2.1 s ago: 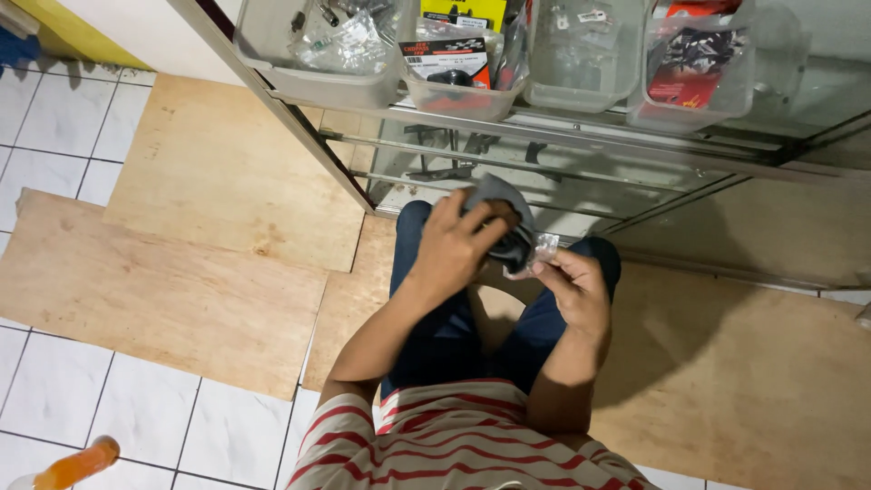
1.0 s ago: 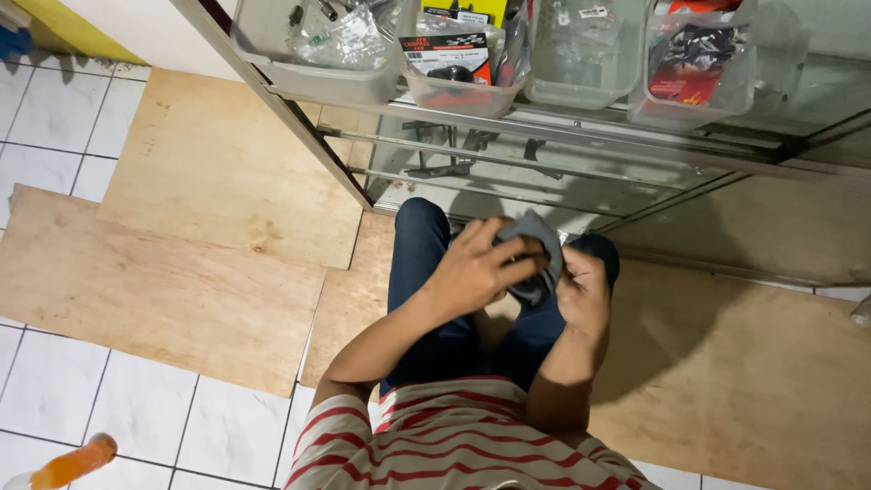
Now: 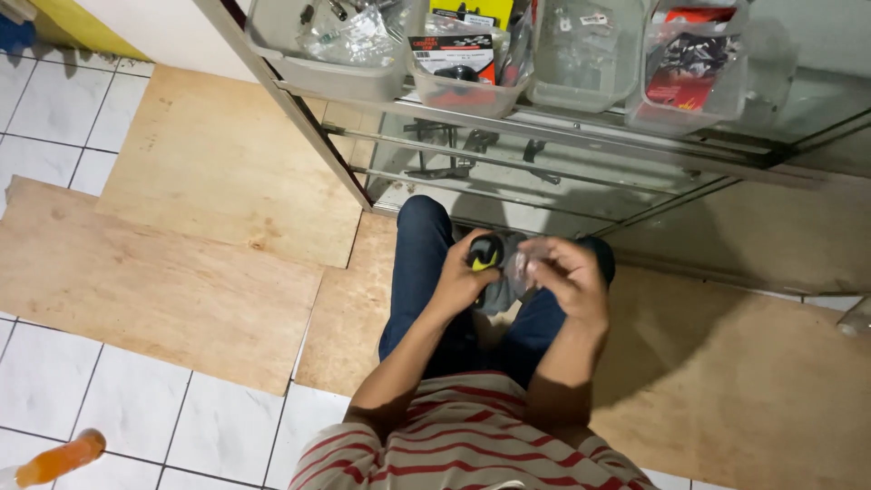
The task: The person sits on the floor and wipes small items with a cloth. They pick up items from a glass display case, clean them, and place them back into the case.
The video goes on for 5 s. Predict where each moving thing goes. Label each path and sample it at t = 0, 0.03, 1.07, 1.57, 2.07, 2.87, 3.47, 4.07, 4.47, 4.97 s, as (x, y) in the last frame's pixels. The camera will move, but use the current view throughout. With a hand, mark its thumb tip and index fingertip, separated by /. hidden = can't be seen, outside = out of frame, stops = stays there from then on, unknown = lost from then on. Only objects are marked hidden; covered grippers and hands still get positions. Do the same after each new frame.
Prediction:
gray cloth with black and yellow patch: (497, 267) (499, 265) (500, 269) (510, 267) (506, 262) (492, 234) (509, 231) (515, 239) (478, 200) (479, 197)
small clear parts packet with white label: hidden hidden hidden hidden hidden (505, 188) (522, 197) (513, 200) (519, 217) (517, 221)
left hand: (499, 274)/(499, 246) (501, 268)/(500, 243) (505, 264)/(501, 245) (514, 264)/(510, 244) (509, 259)/(503, 237) (471, 260)/(488, 228) (487, 250)/(504, 232) (496, 255)/(512, 244) (481, 233)/(488, 208) (480, 224)/(490, 200)
right hand: (539, 264)/(533, 256) (548, 252)/(543, 242) (595, 19)/outside unknown

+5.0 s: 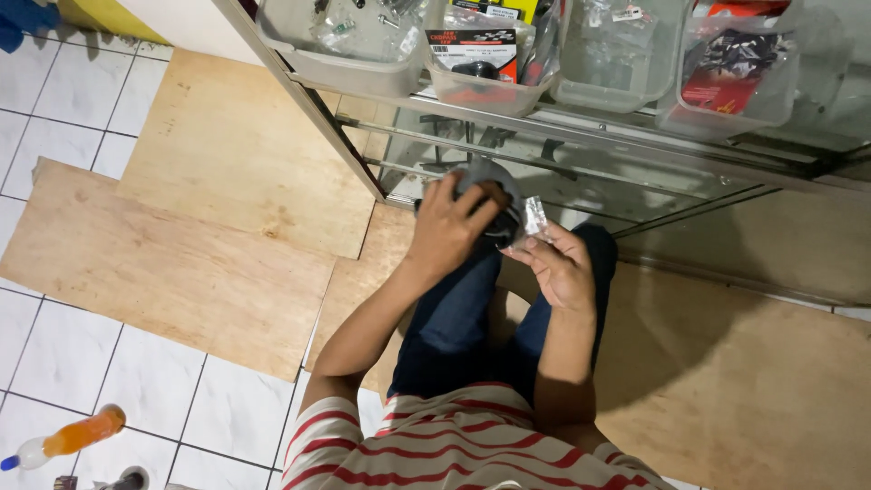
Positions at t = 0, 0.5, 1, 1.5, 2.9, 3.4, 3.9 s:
gray cloth with black and yellow patch: (491, 199) (505, 209) (520, 219) (537, 244) (491, 194) (506, 202) (531, 240)
small clear parts packet with white label: (531, 222) (542, 217) (550, 210) hidden (532, 231) (537, 233) hidden
left hand: (491, 226)/(503, 202) (495, 230)/(510, 214) (505, 239)/(521, 226) (518, 263)/(537, 254) (485, 224)/(503, 201) (498, 224)/(514, 207) (513, 259)/(529, 249)

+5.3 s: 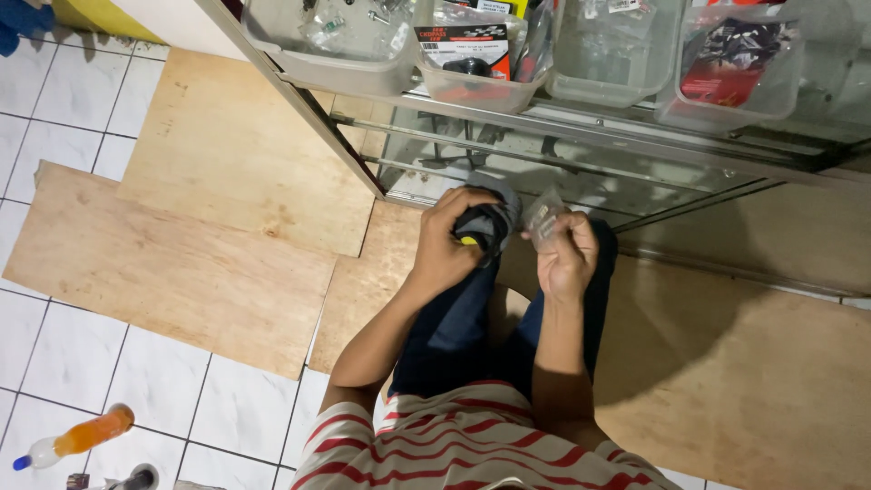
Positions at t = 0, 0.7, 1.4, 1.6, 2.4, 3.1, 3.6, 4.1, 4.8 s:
gray cloth with black and yellow patch: (486, 218) (487, 193) (485, 184) (539, 235) (536, 230) (543, 229) (551, 246) (523, 203) (530, 213)
small clear parts packet with white label: (544, 218) (544, 214) (544, 206) (526, 190) hidden hidden (539, 196) (556, 214) hidden
left hand: (475, 242)/(492, 203) (484, 235)/(497, 197) (480, 226)/(493, 188) (515, 254)/(535, 234) (521, 246)/(541, 234) (524, 250)/(548, 231) (522, 267)/(548, 245) (503, 234)/(525, 203) (510, 235)/(535, 210)
right hand: (552, 233)/(559, 228) (551, 222)/(562, 199) (556, 223)/(559, 212) (554, 228)/(551, 213) (548, 230)/(544, 211) (555, 236)/(550, 215) (568, 232)/(560, 210) (554, 238)/(548, 215) (550, 237)/(547, 219)

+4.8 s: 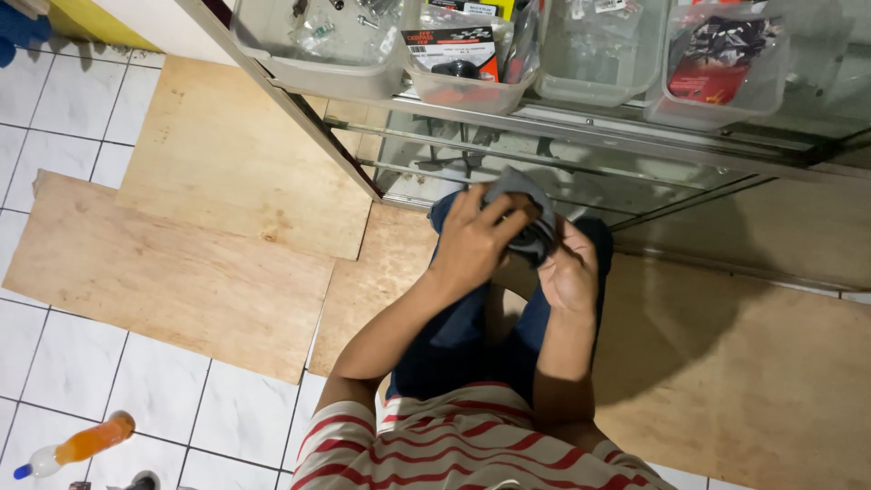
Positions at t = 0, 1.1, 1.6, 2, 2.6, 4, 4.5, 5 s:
gray cloth with black and yellow patch: (524, 214) (516, 216) (480, 209) (524, 242) (533, 254) (525, 235) (577, 245) (604, 212)
small clear parts packet with white label: hidden (562, 210) (545, 216) (542, 212) (533, 210) (545, 212) (586, 228) (628, 244)
left hand: (505, 236)/(529, 211) (494, 248)/(520, 213) (474, 241)/(487, 206) (503, 271)/(529, 239) (513, 274)/(535, 246) (506, 264)/(530, 230) (559, 264)/(587, 234) (577, 238)/(613, 209)
right hand: (546, 237)/(542, 220) (559, 234)/(553, 210) (558, 233)/(553, 206) (547, 237)/(541, 218) (549, 238)/(541, 215) (549, 238)/(541, 217) (583, 244)/(579, 224) (629, 261)/(627, 244)

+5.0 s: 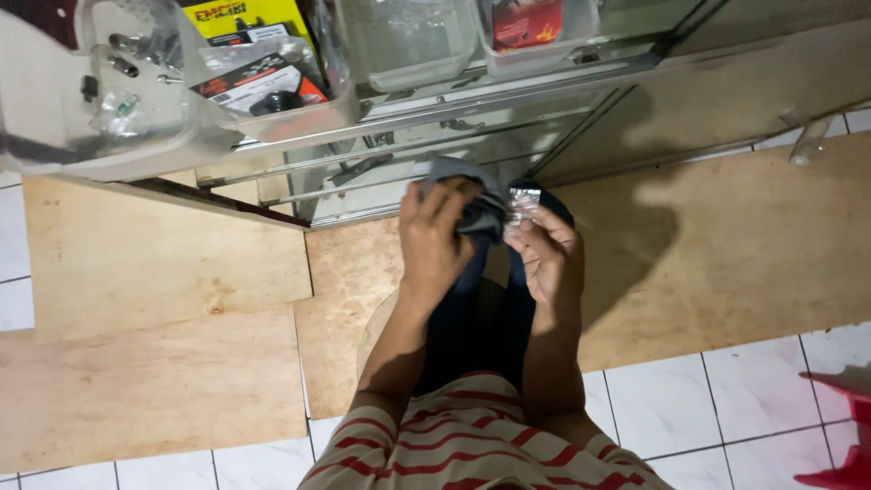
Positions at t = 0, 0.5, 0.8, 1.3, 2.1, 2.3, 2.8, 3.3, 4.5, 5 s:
gray cloth with black and yellow patch: (470, 195) (501, 214) (437, 182) (492, 211) (464, 196) (454, 197) (494, 214) (514, 228) (495, 204) (514, 220)
left hand: (457, 227)/(474, 190) (479, 242)/(502, 207) (431, 218)/(442, 177) (471, 242)/(494, 204) (449, 231)/(466, 191) (443, 234)/(462, 192) (474, 242)/(498, 206) (487, 252)/(513, 220) (471, 232)/(497, 197) (491, 247)/(521, 215)
right hand: (527, 223)/(521, 207) (516, 225)/(509, 202) (521, 219)/(514, 195) (513, 225)/(507, 205) (508, 226)/(499, 205) (517, 219)/(511, 196) (511, 224)/(504, 204) (523, 223)/(516, 203) (516, 224)/(510, 199) (523, 226)/(516, 209)

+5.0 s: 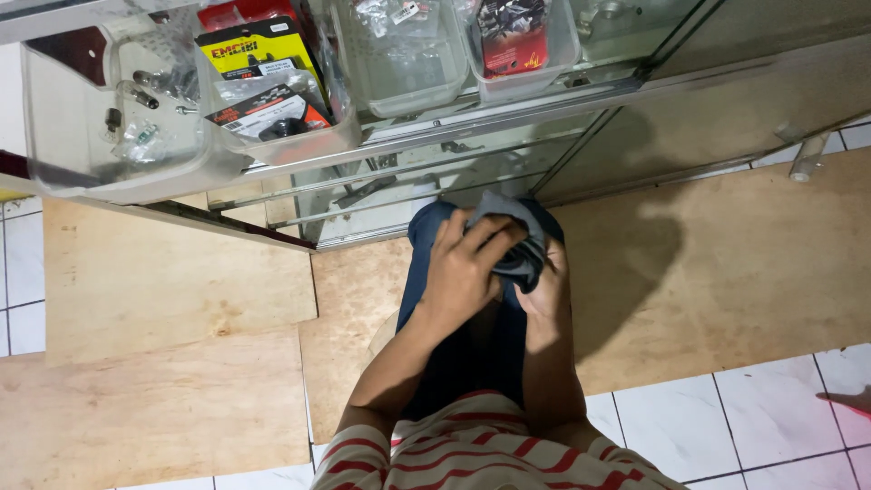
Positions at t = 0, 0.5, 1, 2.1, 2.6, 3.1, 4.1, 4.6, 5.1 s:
gray cloth with black and yellow patch: (514, 237) (469, 207) (501, 221) (474, 208) (512, 224) (525, 245) (472, 204) (517, 241) (513, 234)
small clear parts packet with white label: hidden (518, 218) hidden (522, 221) hidden hidden (522, 222) (529, 216) (537, 210)
left hand: (493, 263)/(520, 232) (459, 243)/(476, 203) (479, 250)/(504, 216) (463, 240)/(481, 204) (490, 250)/(515, 218) (495, 267)/(524, 239) (466, 238)/(478, 199) (498, 271)/(521, 237) (490, 270)/(518, 230)

